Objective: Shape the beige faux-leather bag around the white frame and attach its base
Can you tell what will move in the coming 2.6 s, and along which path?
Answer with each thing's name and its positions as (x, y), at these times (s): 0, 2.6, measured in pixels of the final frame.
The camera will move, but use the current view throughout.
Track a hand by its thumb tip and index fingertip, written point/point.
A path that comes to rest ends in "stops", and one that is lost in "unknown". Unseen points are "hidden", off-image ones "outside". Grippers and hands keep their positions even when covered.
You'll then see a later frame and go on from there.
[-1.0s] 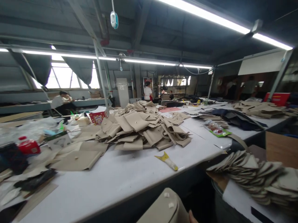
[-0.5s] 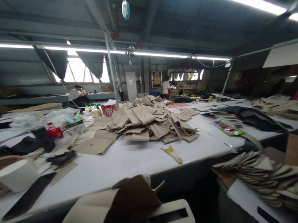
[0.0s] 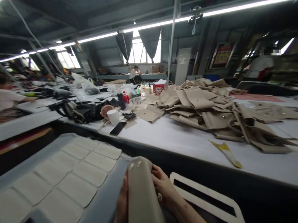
beige faux-leather bag body: (142, 192) (161, 199)
left hand: (130, 177)/(138, 170) (157, 203)/(155, 194)
right hand: (150, 172)/(149, 166) (162, 191)/(160, 200)

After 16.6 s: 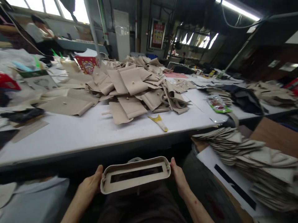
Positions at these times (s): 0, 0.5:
left hand: (106, 164)/(107, 183) (107, 175)/(104, 187)
right hand: (169, 159)/(166, 172) (169, 166)/(168, 175)

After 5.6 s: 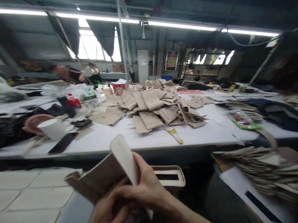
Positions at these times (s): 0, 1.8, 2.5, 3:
beige faux-leather bag body: (171, 189) (171, 189) (171, 189) (153, 192)
bag base panel with divider: (125, 166) (153, 154) (153, 165) (156, 171)
left hand: (133, 200)/(136, 182) (122, 166)/(125, 158) (133, 173)/(133, 173) (123, 171)/(133, 170)

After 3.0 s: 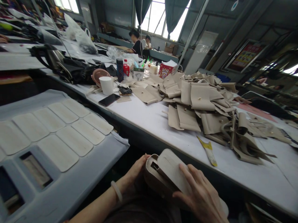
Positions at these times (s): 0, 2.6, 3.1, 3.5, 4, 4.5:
beige faux-leather bag body: (156, 181) (150, 189) (146, 187) (142, 189) (137, 190) (137, 190)
bag base panel with divider: (184, 180) (172, 182) (176, 183) (176, 184) stops
left hand: (149, 153)/(155, 157) (145, 155)/(151, 155) (147, 154)/(154, 155) (148, 154)/(155, 156) (149, 155)/(158, 165) (154, 158)/(156, 160)
right hand: (175, 192)/(180, 165) (165, 178)/(162, 164) (160, 173)/(156, 160) stops

